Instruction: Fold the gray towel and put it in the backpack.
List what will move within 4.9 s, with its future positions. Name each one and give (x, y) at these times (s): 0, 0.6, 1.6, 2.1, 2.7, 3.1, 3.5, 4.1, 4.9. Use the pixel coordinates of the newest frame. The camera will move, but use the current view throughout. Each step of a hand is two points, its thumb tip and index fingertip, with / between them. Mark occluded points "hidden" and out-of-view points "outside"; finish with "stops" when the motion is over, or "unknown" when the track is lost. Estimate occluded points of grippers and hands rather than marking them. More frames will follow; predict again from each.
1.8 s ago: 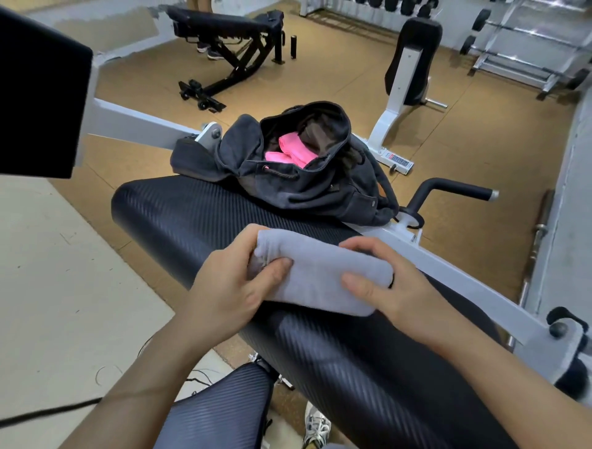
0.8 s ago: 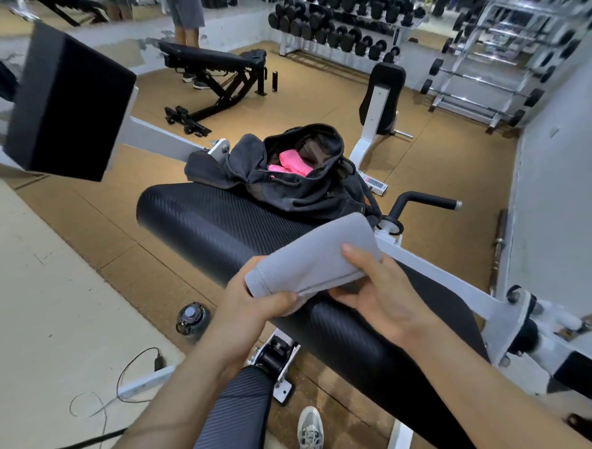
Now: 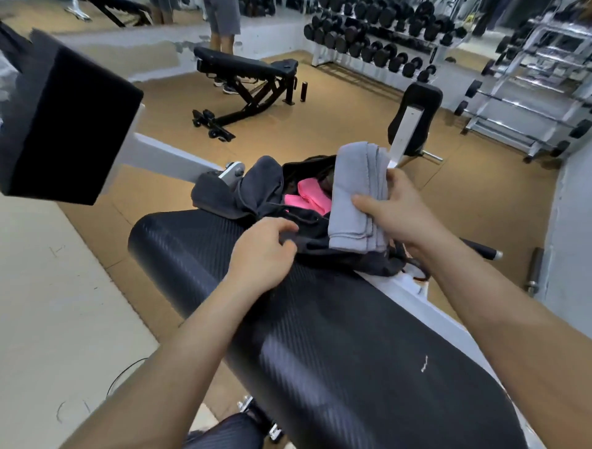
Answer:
gray towel: (358, 197) (306, 188) (305, 185) hidden hidden hidden (298, 170) stops
dark gray canvas backpack: (296, 218) (312, 228) (306, 217) (304, 221) (300, 218) (300, 217) (298, 216) (305, 224) (307, 227)
left hand: (287, 238)/(296, 220) (303, 237)/(297, 242) (245, 144)/(252, 146) (283, 201)/(291, 212) (305, 217)/(316, 208) (296, 205)/(310, 181) (287, 241)/(293, 225) (218, 189)/(214, 194) (247, 202)/(242, 210)
right hand: (352, 194)/(368, 172) (310, 193)/(312, 172) (305, 230)/(295, 211) (326, 206)/(323, 194) (335, 199)/(331, 191) (315, 198)/(309, 187) (305, 232)/(312, 200) (266, 217)/(278, 223) (292, 176)/(292, 176)

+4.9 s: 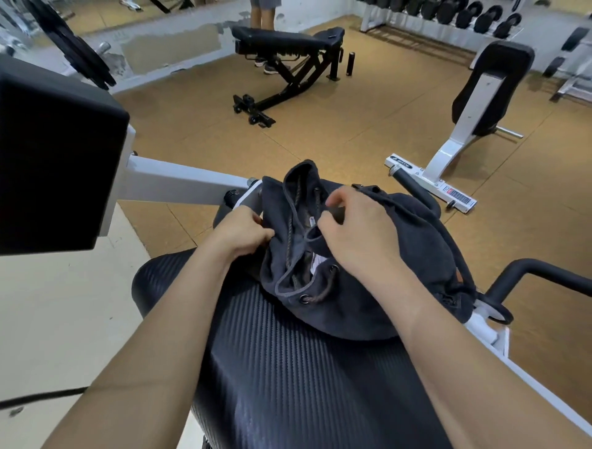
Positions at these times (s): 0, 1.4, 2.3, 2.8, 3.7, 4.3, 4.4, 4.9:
dark gray canvas backpack: (347, 255) (370, 248) (365, 258) (352, 257) (343, 255) (339, 253) (337, 253) (343, 248)
left hand: (271, 232)/(264, 242) (323, 286)/(332, 283) (296, 210)/(323, 207) (357, 265)/(336, 247) (360, 246)/(366, 215) (321, 225)/(318, 241) (317, 227)/(316, 237) (240, 242)/(259, 230)
right hand: (325, 210)/(326, 207) (452, 204)/(428, 232) (397, 242)/(384, 248) (350, 261)/(343, 243) (372, 228)/(375, 235) (440, 206)/(448, 232) (445, 221)/(451, 245) (296, 254)/(286, 214)

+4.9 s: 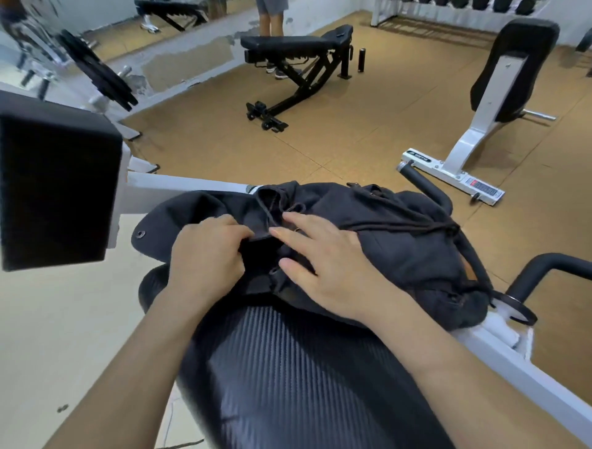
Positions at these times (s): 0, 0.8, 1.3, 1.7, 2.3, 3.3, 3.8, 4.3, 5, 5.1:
dark gray canvas backpack: (333, 252) (352, 256) (360, 251) (355, 253) (365, 252) (363, 248) (369, 256) (362, 255) (338, 259) (340, 258)
left hand: (232, 250)/(252, 237) (360, 203)/(385, 212) (374, 290)/(362, 284) (396, 303)/(403, 309) (429, 291)/(423, 284) (419, 271)/(418, 261) (394, 244)/(393, 243) (331, 208)/(376, 212) (341, 243)/(351, 220) (349, 240)/(342, 230)
right hand: (282, 260)/(272, 221) (369, 268)/(365, 286) (408, 301)/(410, 280) (393, 300)/(398, 297) (420, 287)/(414, 285) (425, 280)/(412, 279) (419, 288)/(428, 310) (345, 230)/(337, 212) (343, 189)/(344, 187) (345, 194)/(344, 188)

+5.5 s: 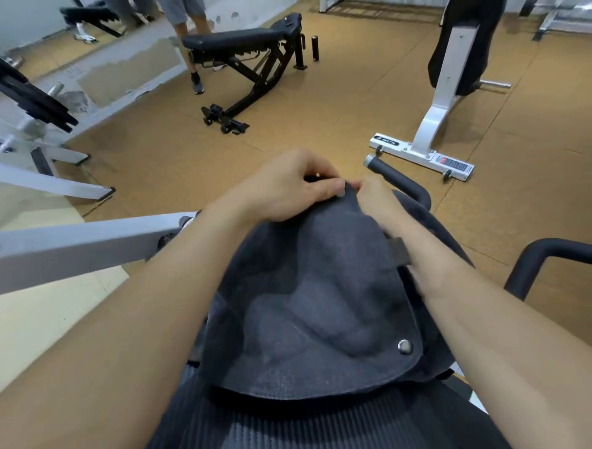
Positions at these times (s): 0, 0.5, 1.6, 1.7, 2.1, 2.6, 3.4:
dark gray canvas backpack: (324, 292) (317, 294) (319, 295) (318, 291) (316, 274) (305, 277) (299, 287)
left hand: (343, 182)/(344, 191) (334, 201)/(330, 195) (330, 185)/(319, 187) (327, 173)/(308, 186) (276, 183)/(243, 203) (297, 319)/(277, 258) (235, 329)/(229, 277)
right hand: (334, 193)/(327, 198) (337, 197)/(340, 185) (324, 230)/(323, 178) (332, 229)/(334, 171) (343, 218)/(354, 188) (298, 331)/(306, 272) (358, 366)/(340, 314)

